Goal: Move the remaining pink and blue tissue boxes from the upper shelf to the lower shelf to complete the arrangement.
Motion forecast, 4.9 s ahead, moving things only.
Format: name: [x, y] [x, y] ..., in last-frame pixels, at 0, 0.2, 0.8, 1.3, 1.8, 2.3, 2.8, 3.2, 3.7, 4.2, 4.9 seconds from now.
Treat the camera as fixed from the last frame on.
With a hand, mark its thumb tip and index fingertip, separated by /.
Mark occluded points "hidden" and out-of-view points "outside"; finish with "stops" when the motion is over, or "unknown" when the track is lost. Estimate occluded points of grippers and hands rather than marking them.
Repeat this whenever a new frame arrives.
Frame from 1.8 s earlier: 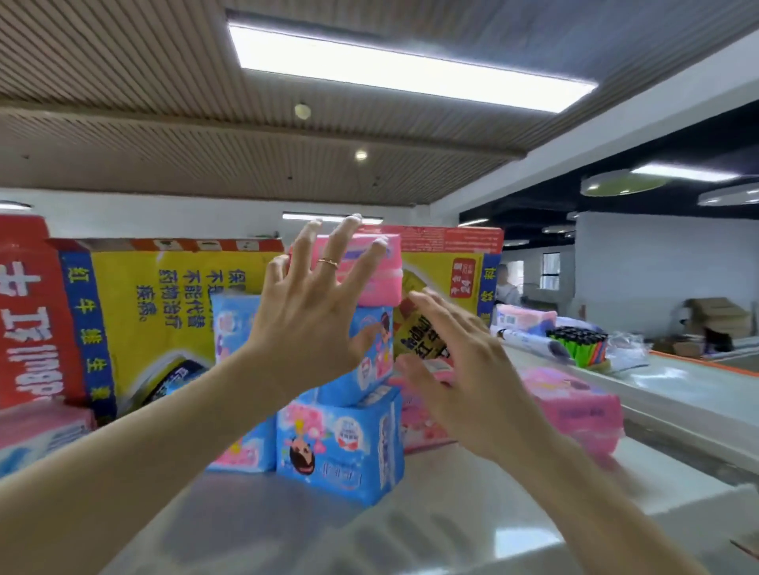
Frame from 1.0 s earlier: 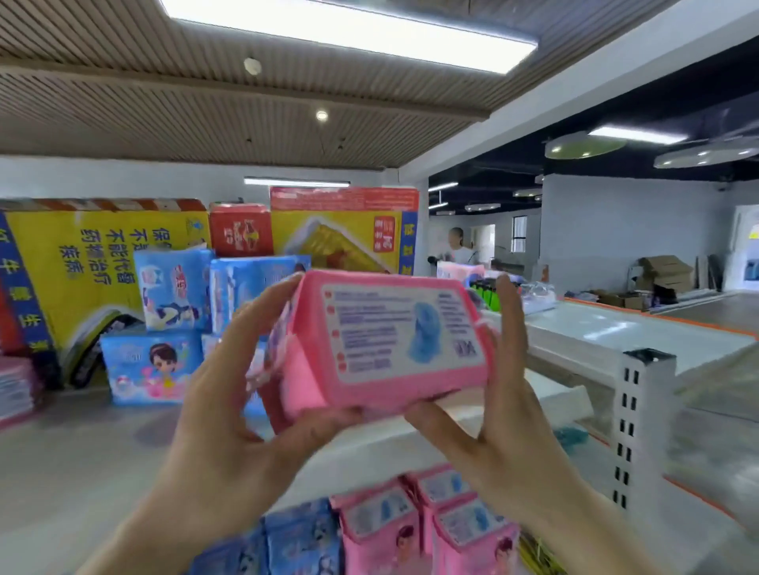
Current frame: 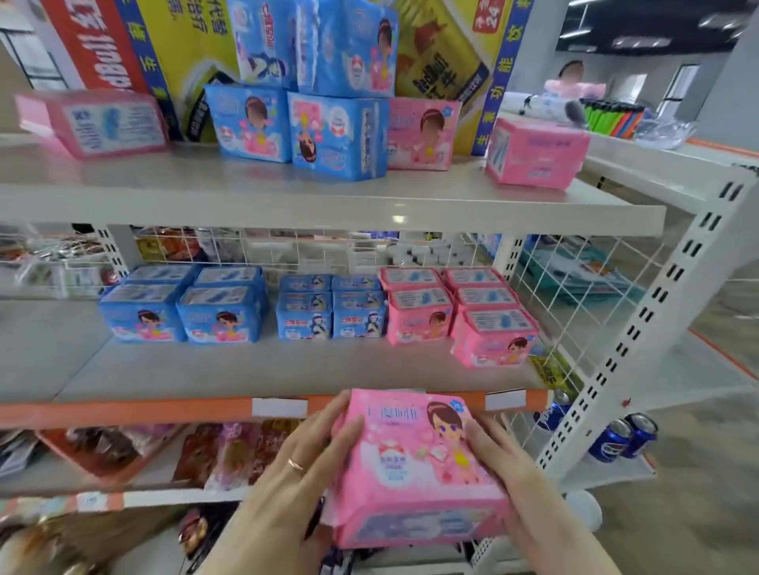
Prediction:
pink tissue pack: [415, 467] [344, 456] [280, 433] [315, 442] [439, 431] [467, 419] [453, 375] [427, 369] [462, 378] [509, 339] [467, 363]
left hand: [335, 513]/[365, 410] [304, 508]/[302, 424] [262, 465]/[262, 412] [285, 477]/[296, 422] [414, 492]/[383, 420] [430, 435]/[421, 417] [433, 388]/[409, 375] [399, 378]/[387, 374] [406, 377]/[409, 390] [470, 370]/[455, 347] [455, 396]/[424, 357]
right hand: [460, 437]/[444, 415] [410, 453]/[384, 419] [291, 501]/[356, 412] [311, 540]/[374, 449] [461, 482]/[465, 410] [479, 472]/[496, 380] [477, 385]/[499, 346] [498, 386]/[489, 367] [476, 415]/[497, 341] [509, 375]/[508, 333] [478, 377]/[477, 378]

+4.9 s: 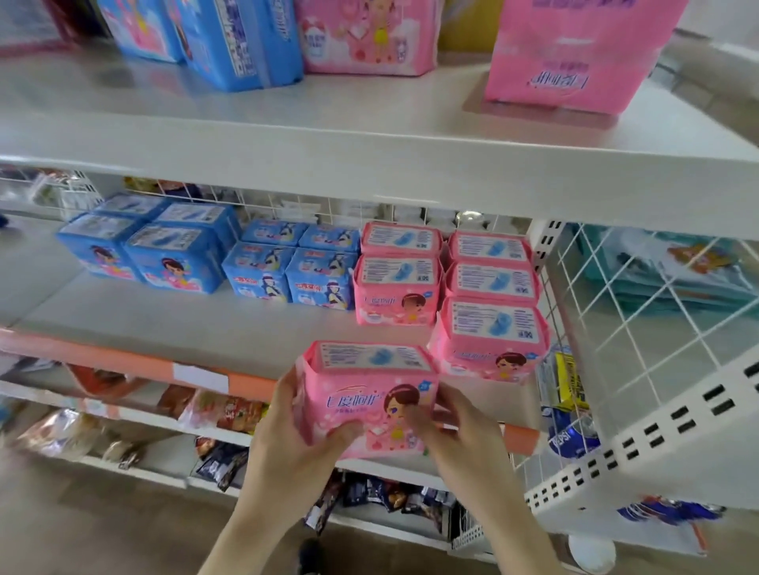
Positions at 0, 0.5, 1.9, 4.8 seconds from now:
pink tissue pack: [368, 397] [392, 344] [396, 320] [399, 315]
pink tissue pack: [579, 53] [579, 53] hidden [553, 31]
left hand: [360, 429]/[328, 368] [356, 369]/[346, 335] [391, 335]/[355, 292] unknown
right hand: [404, 408]/[410, 406] [404, 377]/[412, 371] [450, 348]/[512, 315] outside

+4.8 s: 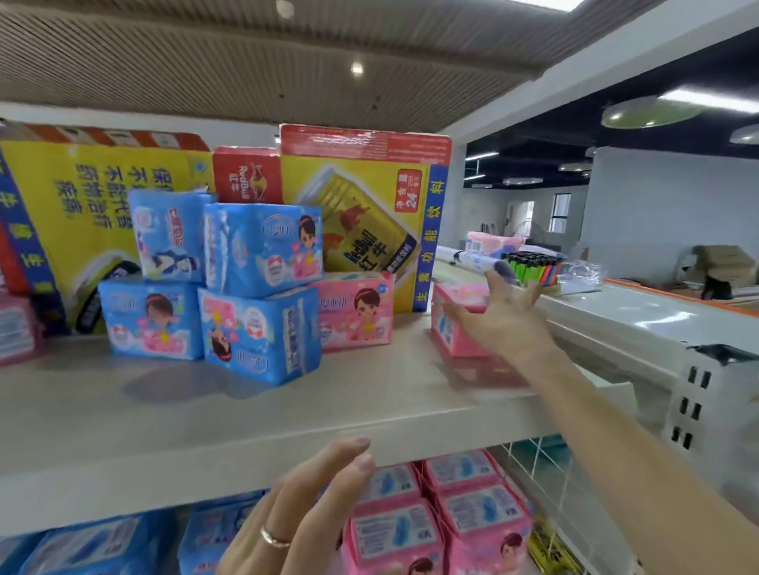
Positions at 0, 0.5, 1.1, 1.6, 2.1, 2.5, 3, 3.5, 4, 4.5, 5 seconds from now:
pink tissue pack: [465, 319] [489, 315] outside outside outside outside outside outside hidden outside outside
right hand: [445, 296]/[486, 270] [476, 376]/[553, 239] outside outside outside outside unknown

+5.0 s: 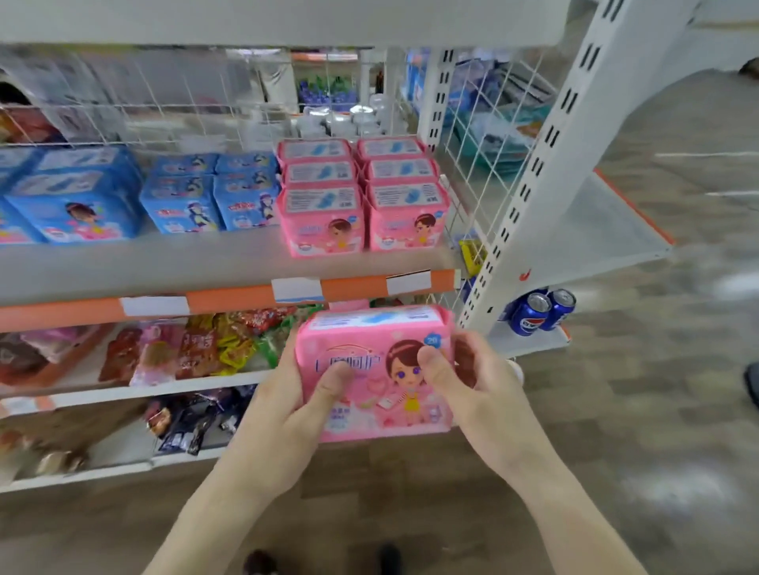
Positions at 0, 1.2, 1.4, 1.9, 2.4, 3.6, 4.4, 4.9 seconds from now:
pink tissue pack: [376, 372] [390, 306] [399, 282] [414, 233] [417, 235] [404, 237] [414, 235] [417, 236]
left hand: [350, 357]/[346, 322] [355, 323]/[336, 253] [374, 300]/[353, 239] [397, 260]/[368, 206] [402, 266]/[373, 215] [397, 260]/[381, 215] stops
right hand: [429, 354]/[424, 337] [383, 339]/[407, 302] [398, 311]/[414, 275] [417, 252]/[441, 221] [425, 254]/[438, 231] [430, 194]/[446, 180] [435, 206]/[442, 187] [437, 211]/[434, 192]

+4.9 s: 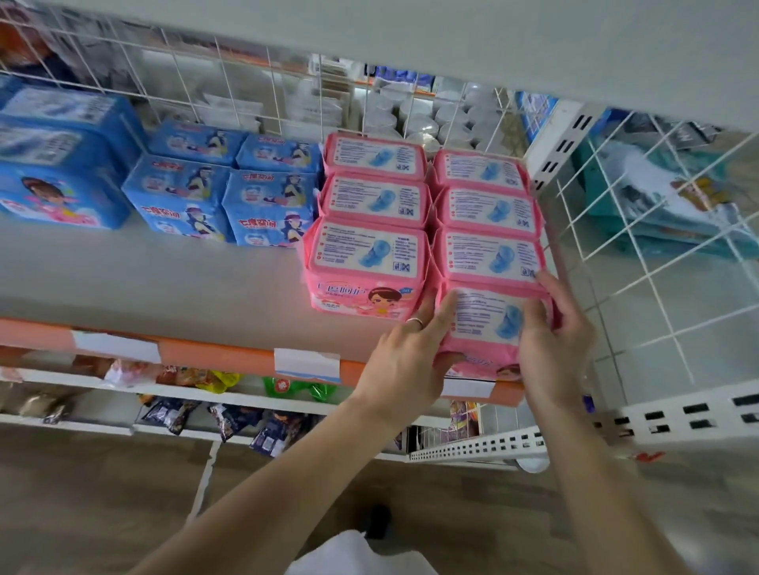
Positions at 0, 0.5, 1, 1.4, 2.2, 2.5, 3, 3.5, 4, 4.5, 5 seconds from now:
pink tissue pack: [492, 328] [489, 330] [472, 329] [471, 331] [474, 328] [473, 330] [485, 332] stops
left hand: [456, 354]/[454, 286] [413, 314]/[375, 226] [375, 288]/[355, 212] [377, 288]/[359, 210] [234, 204]/[239, 173] [241, 209]/[240, 171] [234, 298]/[227, 233] [112, 312]/[97, 238] [62, 424]/[51, 343] outside unknown
right hand: [533, 302]/[537, 272] [556, 280]/[549, 267] [505, 266]/[521, 245] [505, 265]/[522, 249] [511, 259]/[519, 247] [514, 257]/[515, 253] [396, 263]/[417, 230] [201, 308]/[243, 251] [99, 402]/[160, 309] outside unknown

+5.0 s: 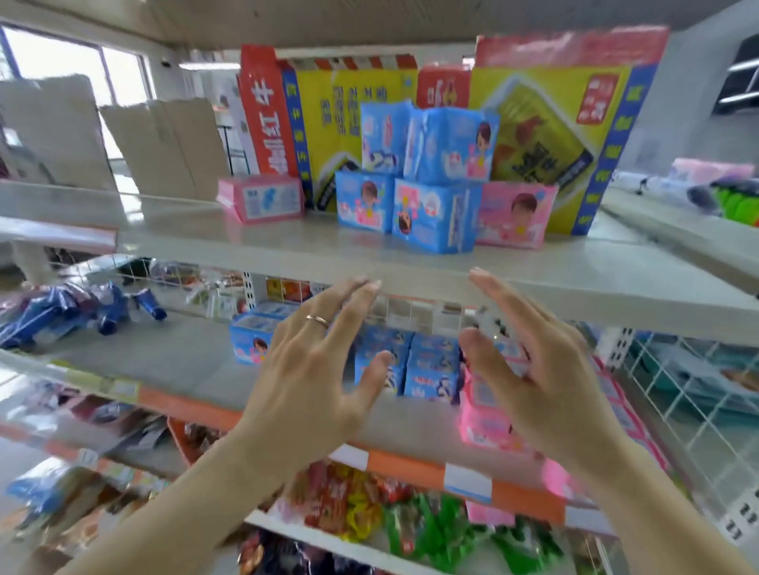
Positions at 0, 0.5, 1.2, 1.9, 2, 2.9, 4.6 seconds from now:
pink tissue pack: [261, 198] [261, 198] [261, 198] [261, 198] [264, 195] [261, 151] [232, 134]
left hand: [384, 353]/[374, 285] [272, 282]/[271, 217] [211, 186]/[209, 151] [267, 188]/[251, 157] [265, 190]/[244, 167] [263, 182]/[241, 129] [191, 118]/[210, 111]
right hand: [468, 330]/[472, 270] [330, 254]/[349, 201] [241, 159]/[255, 125] [269, 156]/[285, 125] [267, 159]/[282, 126] [271, 145]/[286, 102] [252, 144]/[265, 120]

